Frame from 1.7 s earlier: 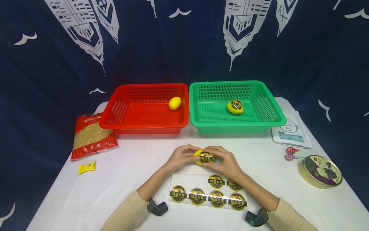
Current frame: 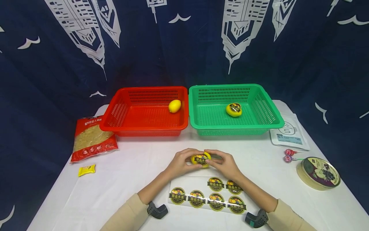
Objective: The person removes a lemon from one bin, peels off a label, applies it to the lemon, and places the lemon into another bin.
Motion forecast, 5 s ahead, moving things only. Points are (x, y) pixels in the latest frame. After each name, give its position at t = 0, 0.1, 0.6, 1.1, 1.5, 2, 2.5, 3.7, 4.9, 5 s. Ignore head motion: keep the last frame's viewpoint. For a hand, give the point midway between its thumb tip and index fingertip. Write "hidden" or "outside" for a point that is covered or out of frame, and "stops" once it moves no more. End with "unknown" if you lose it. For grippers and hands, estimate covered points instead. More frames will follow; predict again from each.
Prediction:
yellow lemon: (201, 159) (201, 159) (201, 160) (201, 160) (201, 160) (208, 136) (219, 86) (220, 108) (216, 108) (216, 108)
left hand: (207, 160) (206, 160) (206, 161) (206, 160) (207, 160) (212, 136) (225, 87) (226, 106) (148, 120) (145, 124)
right hand: (209, 156) (209, 156) (211, 157) (233, 138) (254, 126) (256, 125) (255, 126) (256, 126) (237, 112) (226, 106)

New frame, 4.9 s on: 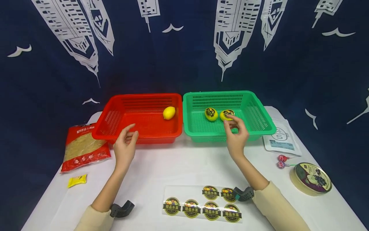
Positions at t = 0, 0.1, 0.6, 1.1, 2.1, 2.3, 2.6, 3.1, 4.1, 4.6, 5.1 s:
yellow lemon: (169, 113) (169, 113) (169, 113) (167, 113) (166, 117) (167, 119) (165, 119) (152, 115) (195, 162) (199, 169) (199, 172)
left hand: (141, 127) (139, 130) (139, 132) (140, 134) (140, 134) (140, 134) (140, 134) (140, 135) (140, 135) (138, 134) (181, 175)
right hand: (229, 119) (218, 113) (170, 100) (164, 110) (168, 116) (168, 119) (167, 119) (154, 116) (195, 162) (200, 168) (207, 169)

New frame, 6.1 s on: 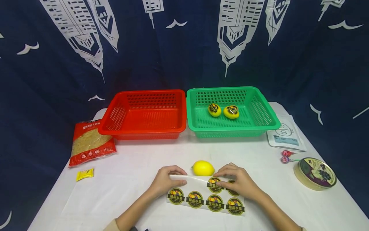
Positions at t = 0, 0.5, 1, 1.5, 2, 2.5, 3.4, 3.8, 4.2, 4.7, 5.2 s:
round black and gold sticker: (215, 185) (215, 185) (214, 183) (216, 179) (217, 178) (207, 170) stops
left hand: (190, 178) (190, 179) (189, 182) (194, 171) (205, 167) stops
right hand: (219, 180) (220, 180) (221, 179) (224, 176) (225, 173) (213, 165) (208, 162) (207, 163) (208, 166) (206, 168) (206, 171)

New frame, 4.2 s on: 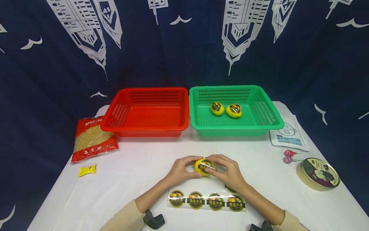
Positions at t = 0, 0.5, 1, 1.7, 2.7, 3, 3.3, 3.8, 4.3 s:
right hand: (210, 165) (208, 167) (209, 169) (209, 169) (211, 164) (209, 165) (210, 163) (211, 164) (238, 139)

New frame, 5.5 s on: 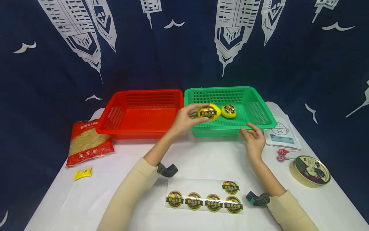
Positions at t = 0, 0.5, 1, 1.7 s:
yellow lemon: (209, 113) (223, 106) (221, 115) (220, 117)
round black and gold sticker: (208, 113) (222, 105) (221, 114) (220, 116)
left hand: (212, 114) (228, 105) (227, 114) (225, 113)

